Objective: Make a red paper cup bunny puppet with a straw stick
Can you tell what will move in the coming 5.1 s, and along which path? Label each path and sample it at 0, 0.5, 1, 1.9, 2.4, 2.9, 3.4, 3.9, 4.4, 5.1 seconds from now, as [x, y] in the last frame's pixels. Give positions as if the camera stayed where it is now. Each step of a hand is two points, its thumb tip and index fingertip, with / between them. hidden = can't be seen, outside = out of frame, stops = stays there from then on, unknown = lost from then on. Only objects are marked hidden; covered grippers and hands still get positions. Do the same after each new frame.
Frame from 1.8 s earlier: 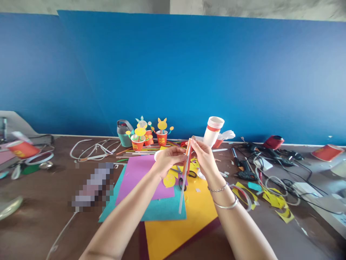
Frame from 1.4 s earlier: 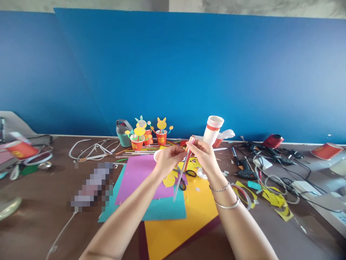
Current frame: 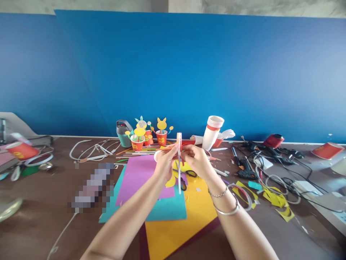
taped bundle of bendy straws: [180, 162] [179, 170] [178, 169] [183, 173] [187, 167] [182, 178] [188, 177] [186, 177] [184, 173] [205, 143]
red paper cup: [158, 157] [158, 157] [158, 157] [158, 157] [158, 157] [158, 157] [158, 157] [158, 157] [158, 157] [167, 158]
left hand: [181, 145]/[180, 148] [187, 150]/[185, 156] [186, 149]/[185, 152] [187, 160]/[189, 161] [179, 142]/[182, 144] [189, 160]/[188, 163] [190, 169]/[193, 172] [191, 170]/[190, 173] [180, 168]/[179, 171] [169, 167]/[169, 153]
right hand: [180, 153]/[177, 149] [188, 154]/[191, 153] [185, 147]/[183, 148] [181, 154]/[182, 159] [190, 147]/[187, 145] [185, 158]/[186, 163] [181, 156]/[182, 163] [178, 160]/[179, 161] [176, 157]/[180, 162] [215, 134]/[210, 138]

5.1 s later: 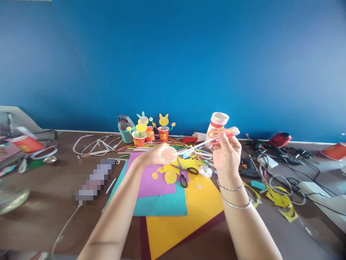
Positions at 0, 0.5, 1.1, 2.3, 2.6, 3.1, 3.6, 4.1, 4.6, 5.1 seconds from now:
taped bundle of bendy straws: [208, 141] [200, 149] [201, 148] [192, 149] [198, 147] [189, 148] [189, 146] [189, 143] [189, 146] [191, 147]
red paper cup: [168, 155] [183, 155] [183, 155] [186, 156] [183, 153] [182, 152] [183, 149] [182, 148] [186, 151] [186, 149]
left hand: [170, 164]/[171, 149] [185, 166]/[182, 148] [187, 167]/[183, 148] [188, 168]/[185, 149] [185, 165]/[182, 147] [186, 165]/[182, 147] [190, 162]/[185, 141] [192, 154]/[181, 141] [196, 160]/[185, 143] [195, 159]/[182, 141]
right hand: [220, 132]/[214, 135] [208, 146]/[207, 146] [209, 144]/[207, 144] [199, 146]/[196, 145] [203, 144]/[201, 140] [189, 148]/[187, 146] [193, 146]/[194, 131] [203, 139]/[204, 133] [190, 146]/[186, 145] [201, 141]/[204, 130]

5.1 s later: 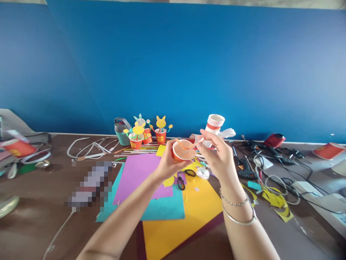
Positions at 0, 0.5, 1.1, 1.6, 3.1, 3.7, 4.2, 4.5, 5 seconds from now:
taped bundle of bendy straws: [188, 149] [188, 154] [194, 167] [191, 161] [195, 160] [194, 158] [190, 157] [191, 157] [193, 168]
red paper cup: [182, 152] [184, 154] [190, 165] [185, 158] [187, 160] [186, 159] [183, 159] [184, 159] [189, 164]
left hand: [192, 162]/[179, 143] [193, 168]/[184, 147] [194, 183]/[192, 155] [192, 174]/[188, 149] [190, 170]/[193, 150] [190, 169]/[191, 148] [193, 172]/[191, 150] [194, 173]/[191, 150] [192, 179]/[192, 153]
right hand: [197, 143]/[200, 132] [191, 147]/[187, 141] [186, 153]/[186, 155] [186, 154]/[183, 152] [193, 159]/[190, 165] [191, 156]/[187, 161] [192, 156]/[186, 158] [194, 156]/[187, 157] [197, 144]/[193, 145]

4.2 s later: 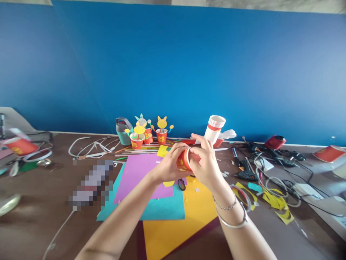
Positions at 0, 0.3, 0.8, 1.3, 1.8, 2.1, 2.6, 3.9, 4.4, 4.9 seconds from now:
taped bundle of bendy straws: [191, 157] [192, 157] [194, 168] [198, 179] [195, 166] [189, 156] [190, 155] [177, 141] [179, 142] [191, 152]
red paper cup: [184, 160] [185, 159] [190, 164] [194, 175] [193, 168] [185, 154] [186, 156] [177, 145] [177, 144] [186, 153]
left hand: [194, 172]/[193, 150] [195, 173]/[193, 150] [193, 179]/[193, 153] [195, 194]/[200, 166] [196, 185]/[195, 160] [191, 165]/[186, 144] [190, 166]/[189, 149] [186, 149]/[177, 140] [186, 154]/[176, 137] [194, 165]/[187, 145]
right hand: [193, 157]/[187, 158] [195, 156]/[188, 157] [198, 144]/[195, 146] [193, 153]/[193, 156] [199, 143]/[197, 142] [196, 154]/[195, 160] [195, 161]/[193, 160] [190, 153]/[187, 150] [195, 150]/[194, 155] [192, 146]/[195, 149]

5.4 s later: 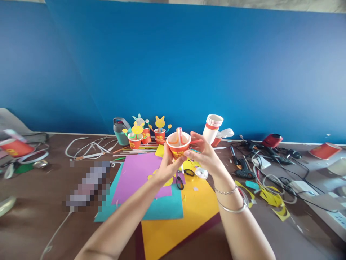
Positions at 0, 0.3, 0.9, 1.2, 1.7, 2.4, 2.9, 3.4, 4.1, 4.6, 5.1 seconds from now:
taped bundle of bendy straws: [180, 142] [182, 144] [180, 145] [178, 151] [173, 148] [177, 144] [182, 151] [181, 146] [184, 151] stops
red paper cup: [178, 146] [181, 148] [181, 151] [180, 158] [175, 154] [175, 147] [175, 153] [178, 149] [185, 155] [182, 158] [184, 159]
left hand: [186, 154]/[179, 139] [168, 143]/[171, 139] [173, 143]/[174, 136] [178, 144]/[177, 145] [161, 140]/[166, 134] [184, 160]/[179, 138] [182, 168]/[185, 145] [186, 165]/[183, 140] [169, 139]/[171, 151] [172, 141]/[173, 151] [176, 142]/[181, 143]
right hand: [183, 150]/[187, 133] [181, 152]/[182, 138] [180, 154]/[179, 142] [180, 160]/[178, 149] [186, 148]/[184, 146] [190, 149]/[189, 151] [186, 153]/[189, 155] [204, 145]/[193, 137] [189, 154]/[185, 135] [183, 156]/[178, 142] [184, 152]/[179, 139]

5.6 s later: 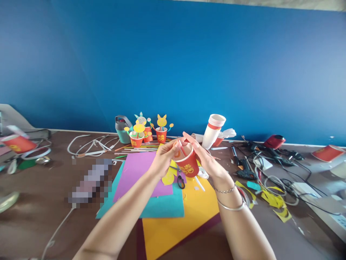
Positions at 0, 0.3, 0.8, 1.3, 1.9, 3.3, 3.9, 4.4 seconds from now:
taped bundle of bendy straws: [184, 152] [181, 160] [178, 159] [176, 148] [177, 148] [178, 158] [183, 147] [180, 144]
red paper cup: [187, 160] [181, 168] [178, 164] [178, 155] [177, 151] [175, 159] [181, 154] [182, 148]
left hand: [182, 143]/[187, 141] [186, 150]/[192, 151] [186, 151]/[187, 158] [176, 143]/[180, 134] [174, 163]/[181, 142] [173, 185]/[185, 143] [180, 171]/[187, 140] [187, 159]/[185, 137]
right hand: [191, 145]/[181, 135] [186, 148]/[183, 149] [183, 148]/[179, 145] [178, 167]/[175, 141] [186, 164]/[186, 145] [186, 172]/[188, 171] [197, 152]/[192, 150] [187, 154]/[189, 130]

